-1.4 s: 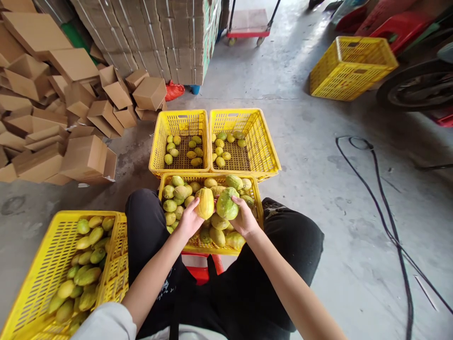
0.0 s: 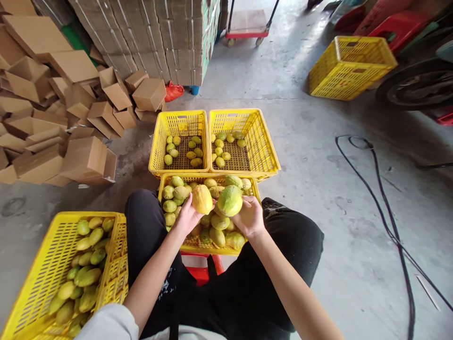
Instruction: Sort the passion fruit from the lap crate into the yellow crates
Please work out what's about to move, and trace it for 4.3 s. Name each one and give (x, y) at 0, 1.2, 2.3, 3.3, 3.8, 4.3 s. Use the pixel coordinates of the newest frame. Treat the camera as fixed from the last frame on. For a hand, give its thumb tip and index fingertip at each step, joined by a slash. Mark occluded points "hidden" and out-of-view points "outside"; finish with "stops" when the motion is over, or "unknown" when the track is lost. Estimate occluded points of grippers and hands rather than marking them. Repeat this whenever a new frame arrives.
ridged golden-yellow fruit: (202, 199) (192, 200) (196, 204) (194, 198) (186, 204) (191, 205)
left hand: (192, 192)/(203, 189) (188, 194)/(194, 190) (187, 194)/(197, 193) (186, 192)/(195, 189) (176, 197)/(182, 196) (185, 201)/(188, 200)
right hand: (242, 194)/(231, 191) (246, 189)/(229, 189) (242, 195)/(232, 192) (237, 192)/(229, 187) (233, 186)/(223, 188) (242, 189)/(236, 188)

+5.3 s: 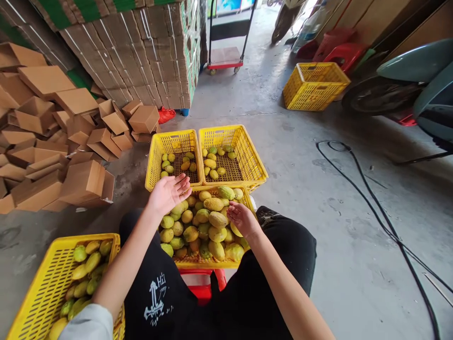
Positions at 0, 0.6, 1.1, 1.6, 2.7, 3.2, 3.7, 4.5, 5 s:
bumpy yellow-green fruit: hidden hidden hidden hidden (176, 226) (174, 244) (181, 253) (187, 248) (180, 247)
smooth round yellow fruit: hidden hidden hidden hidden (205, 234) (214, 245) (215, 247) (214, 247) (218, 243)
left hand: (176, 177)/(183, 175) (179, 215)/(180, 207) (171, 230)/(174, 219) (168, 235)/(174, 224) (175, 235)/(182, 215) (168, 234)/(181, 230) (174, 242)/(187, 236) (182, 238)/(189, 235) (175, 238)/(183, 233)
right hand: (233, 204)/(232, 202) (217, 204)/(215, 205) (213, 214)/(211, 214) (200, 224)/(198, 225) (207, 224)/(200, 224) (224, 240)/(212, 232) (221, 240)/(212, 233) (217, 239)/(211, 233) (224, 236)/(215, 230)

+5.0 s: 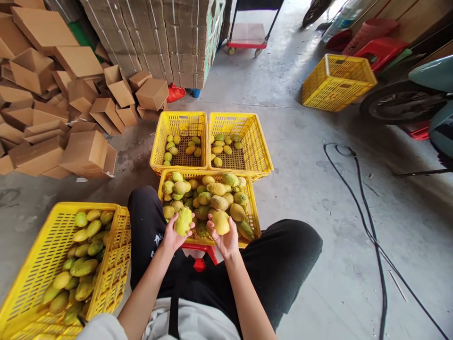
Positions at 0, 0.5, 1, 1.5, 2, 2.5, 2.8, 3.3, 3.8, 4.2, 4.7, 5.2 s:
smooth round yellow fruit: (220, 222) (214, 220) (216, 222) (214, 219) (214, 221) (214, 218) (212, 222) (214, 220) (211, 223) (213, 221) (211, 221) (214, 221)
right hand: (228, 216)/(219, 211) (226, 217)/(216, 207) (223, 217)/(216, 210) (224, 217)/(214, 211) (218, 219)/(214, 211) (224, 217)/(216, 207) (216, 221)/(213, 210) (222, 215)/(214, 210) (214, 219)/(211, 212) (223, 218)/(213, 211) (215, 219)/(215, 209) (223, 216)/(214, 210)

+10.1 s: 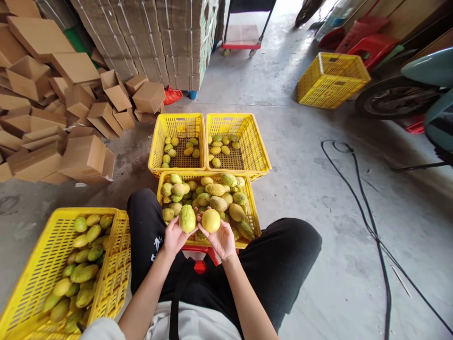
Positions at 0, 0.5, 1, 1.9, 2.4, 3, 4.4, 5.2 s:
left hand: (180, 216)/(186, 204) (183, 217)/(192, 212) (178, 216)/(187, 207) (180, 215)/(187, 206) (184, 215)/(193, 213) (180, 215)/(186, 207) (184, 216)/(190, 210) (182, 215)/(191, 211)

